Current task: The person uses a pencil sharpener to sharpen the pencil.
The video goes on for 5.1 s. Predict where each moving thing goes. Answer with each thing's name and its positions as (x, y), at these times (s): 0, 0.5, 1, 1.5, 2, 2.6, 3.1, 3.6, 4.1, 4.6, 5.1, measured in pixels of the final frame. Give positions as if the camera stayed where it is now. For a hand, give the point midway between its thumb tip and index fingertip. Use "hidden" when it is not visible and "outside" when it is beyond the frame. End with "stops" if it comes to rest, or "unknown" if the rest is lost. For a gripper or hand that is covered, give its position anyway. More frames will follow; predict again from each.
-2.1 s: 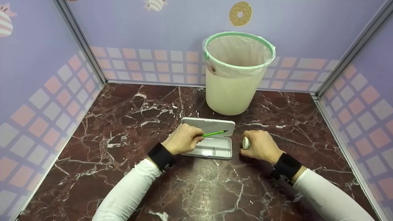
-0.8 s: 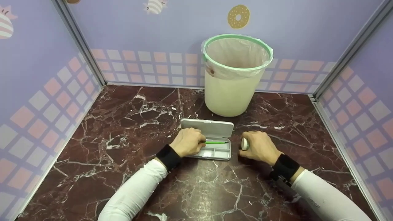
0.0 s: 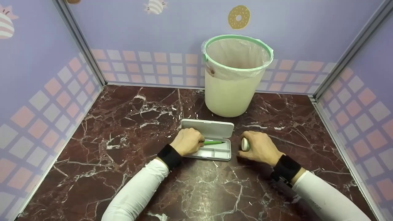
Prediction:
green and white pencil sharpener: (248, 144) (249, 144) (252, 145) (251, 145) (251, 144) (251, 138) (243, 133) (238, 135) (236, 133) (235, 134) (234, 138)
left hand: (200, 142) (199, 142) (201, 140) (206, 141) (209, 141) (216, 137) (228, 133) (232, 135) (231, 133) (227, 131) (227, 125)
right hand: (239, 144) (238, 142) (243, 142) (246, 145) (245, 144) (245, 137) (235, 133) (232, 135) stops

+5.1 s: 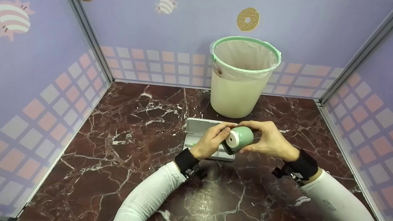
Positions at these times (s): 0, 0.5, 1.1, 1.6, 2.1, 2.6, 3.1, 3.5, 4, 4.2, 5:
green and white pencil sharpener: (239, 138) (240, 139) (235, 136) (231, 138) (227, 127) (228, 128) (228, 129) (229, 129) (230, 129) (230, 129) (224, 126)
clear shavings drawer: (228, 148) (229, 149) hidden hidden hidden hidden hidden hidden hidden hidden (239, 133)
left hand: (233, 125) (234, 126) (231, 131) (233, 138) (227, 123) (230, 127) (232, 128) (232, 128) (232, 127) (233, 127) (227, 124)
right hand: (237, 137) (237, 137) (239, 131) (238, 134) (231, 138) (230, 132) (229, 135) (230, 136) (231, 135) (231, 134) (237, 132)

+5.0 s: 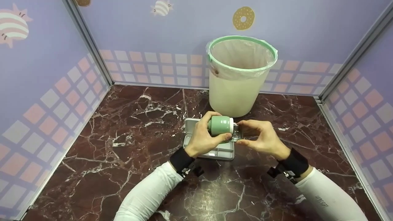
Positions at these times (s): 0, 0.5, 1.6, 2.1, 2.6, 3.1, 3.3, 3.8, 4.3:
clear shavings drawer: (237, 132) (238, 134) (261, 94) (270, 66) (270, 55) (269, 51) (267, 50) (263, 51) (262, 52)
right hand: (235, 131) (239, 133) (264, 93) (272, 65) (271, 53) (268, 50) (267, 49) (262, 50) (262, 50)

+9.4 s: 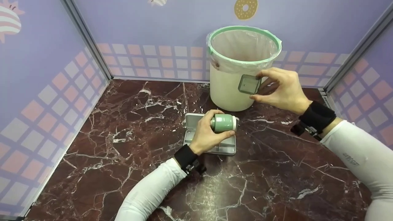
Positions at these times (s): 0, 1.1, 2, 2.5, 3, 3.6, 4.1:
green and white pencil sharpener: hidden (221, 121) (227, 128) (231, 130) (233, 130) (241, 133) (248, 135)
clear shavings drawer: hidden (242, 123) (238, 134) hidden hidden hidden hidden

